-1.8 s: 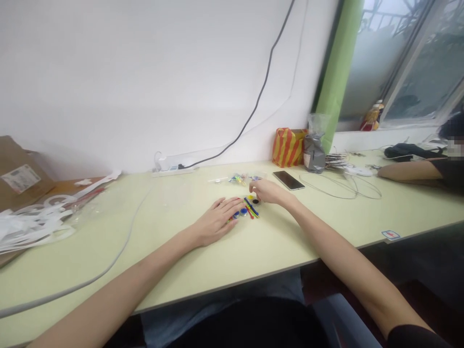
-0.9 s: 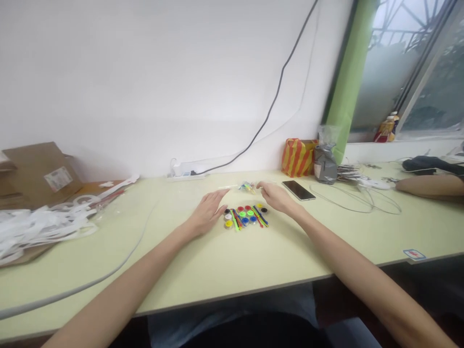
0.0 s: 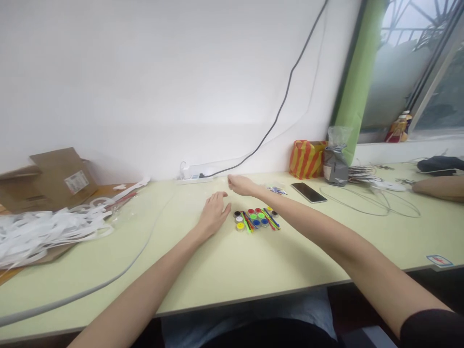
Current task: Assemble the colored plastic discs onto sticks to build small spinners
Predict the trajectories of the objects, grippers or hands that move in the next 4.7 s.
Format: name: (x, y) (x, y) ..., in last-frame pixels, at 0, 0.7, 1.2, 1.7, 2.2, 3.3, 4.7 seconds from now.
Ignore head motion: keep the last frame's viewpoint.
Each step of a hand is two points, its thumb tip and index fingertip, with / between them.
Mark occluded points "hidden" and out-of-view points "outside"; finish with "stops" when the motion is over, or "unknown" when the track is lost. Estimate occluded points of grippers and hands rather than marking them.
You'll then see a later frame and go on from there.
white plastic disc: hidden (261, 198) (257, 203) (252, 207) (248, 211) (280, 214) (278, 217)
white plastic stick: hidden (271, 207) (269, 215) (268, 209) (251, 211) hidden hidden
left hand: (230, 203)/(229, 197) (252, 218)/(249, 223) (243, 209)/(240, 213) (249, 213)/(242, 213) (253, 218)/(253, 206) (247, 208)/(245, 189) (244, 207)/(245, 189)
right hand: (233, 187)/(232, 187) (262, 202)/(266, 206) (265, 205)/(271, 210) (259, 201)/(265, 209) (250, 211)/(251, 216) (283, 219)/(284, 217) (283, 206)/(271, 200)

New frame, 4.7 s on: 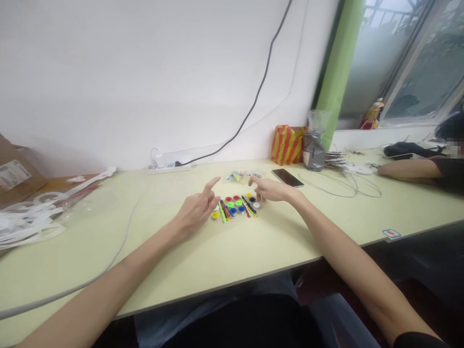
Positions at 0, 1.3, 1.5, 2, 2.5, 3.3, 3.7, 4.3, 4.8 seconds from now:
clear plastic bag: (235, 176) (224, 180) (218, 180) (224, 170) (210, 169) (176, 167) (185, 156) (170, 161) hidden
red disc on stick: hidden hidden hidden (221, 180) (211, 189) stops
black disc on stick: hidden hidden hidden (218, 177) (204, 187) stops
left hand: (217, 197)/(219, 178) (188, 199)/(191, 189) (188, 199)/(192, 191) (187, 199)/(191, 191) (188, 198)/(190, 189) (174, 174)/(184, 159) (202, 182)/(208, 186) (176, 182)/(170, 194) (166, 197)/(164, 187)
right hand: (261, 195)/(249, 188) (230, 185)/(225, 179) (226, 183)/(220, 179) (234, 167)/(231, 165) unknown

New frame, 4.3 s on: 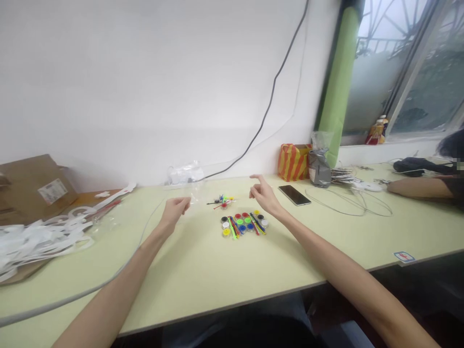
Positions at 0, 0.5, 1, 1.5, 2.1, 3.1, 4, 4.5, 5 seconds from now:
white plastic disc: hidden hidden hidden hidden hidden (234, 182) (226, 210) (225, 213) (216, 213)
white plastic stick: hidden hidden hidden hidden hidden (228, 180) (221, 205) (226, 212) (236, 205)
red disc on stick: (223, 206) (223, 206) (223, 206) (223, 206) (223, 206) (230, 192) (234, 196) stops
left hand: (192, 199)/(186, 210) (182, 212)/(180, 202) (206, 217)/(204, 207) (205, 218)/(205, 208) (210, 218)/(228, 209) (213, 217)/(223, 205) (227, 210)/(227, 211) (229, 220)/(225, 222) (220, 214)/(220, 216)
right hand: (252, 190)/(249, 179) (252, 200)/(244, 187) (252, 202)/(243, 192) (228, 202)/(228, 203) (231, 195)/(228, 195) (237, 187)/(234, 183) (224, 212)/(226, 211) (224, 220)/(227, 223) (232, 206)/(238, 211)

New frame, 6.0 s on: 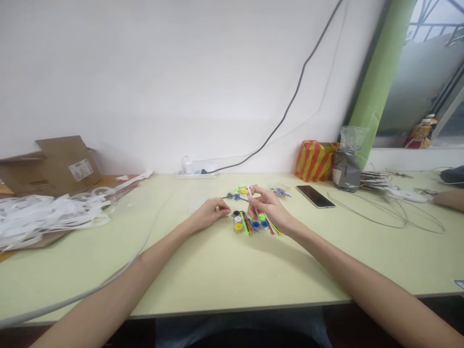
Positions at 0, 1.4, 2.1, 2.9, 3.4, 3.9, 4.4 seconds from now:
white plastic stick: (252, 197) (215, 225) (222, 227) stops
left hand: (232, 211)/(232, 215) (218, 218)/(209, 222) (219, 223)/(219, 226) (225, 221)/(225, 220) (223, 223)/(222, 224) stops
right hand: (246, 197)/(252, 202) (254, 201)/(250, 199) (252, 206)/(247, 206) (252, 208)/(245, 209) (250, 209)/(243, 212) (252, 207)/(246, 211) (256, 203)/(249, 205)

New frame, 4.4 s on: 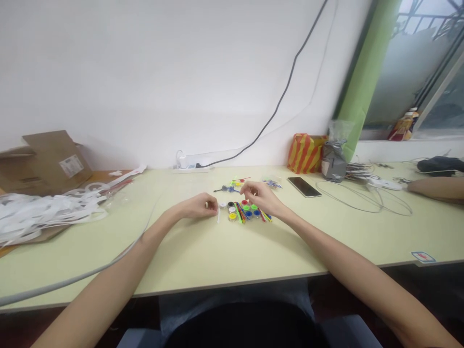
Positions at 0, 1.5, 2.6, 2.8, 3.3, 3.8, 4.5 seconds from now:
blue plastic disc: (231, 190) (231, 190) (231, 190) (231, 190) (239, 188) (234, 196) (232, 201)
blue plastic stick: (236, 191) (236, 191) (236, 191) (234, 191) (242, 189) (238, 197) (238, 207)
left hand: (217, 214)/(217, 214) (217, 210)/(219, 208) (212, 211)/(208, 212) (213, 210)/(209, 211) (232, 197)/(230, 195) (237, 200)/(235, 205) (240, 206)/(230, 202)
right hand: (248, 194)/(242, 197) (248, 196)/(242, 199) (240, 187)/(237, 187) (232, 190)/(234, 190) (241, 192)/(244, 192) (236, 202)/(239, 204) (237, 204)/(235, 204)

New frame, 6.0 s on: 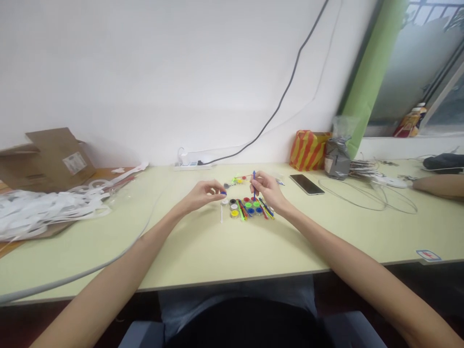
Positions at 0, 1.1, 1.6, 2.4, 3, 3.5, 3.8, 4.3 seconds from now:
blue plastic disc: (223, 193) (226, 205) stops
blue plastic stick: (254, 183) (254, 183) (254, 184) (254, 185) (252, 187) (252, 187) (252, 187) (249, 197)
left hand: (227, 196)/(226, 195) (229, 210)/(229, 207) (231, 209)/(229, 206) (228, 199)/(224, 200) (226, 201)/(226, 200) (227, 200)/(227, 200) (225, 201)/(225, 202) (222, 194)/(225, 196)
right hand: (251, 179)/(254, 183) (251, 179)/(252, 182) (250, 180)/(252, 183) (250, 181)/(251, 184) (248, 182)/(249, 186) (248, 183)/(248, 186) (247, 183)/(248, 187) (243, 186)/(246, 196)

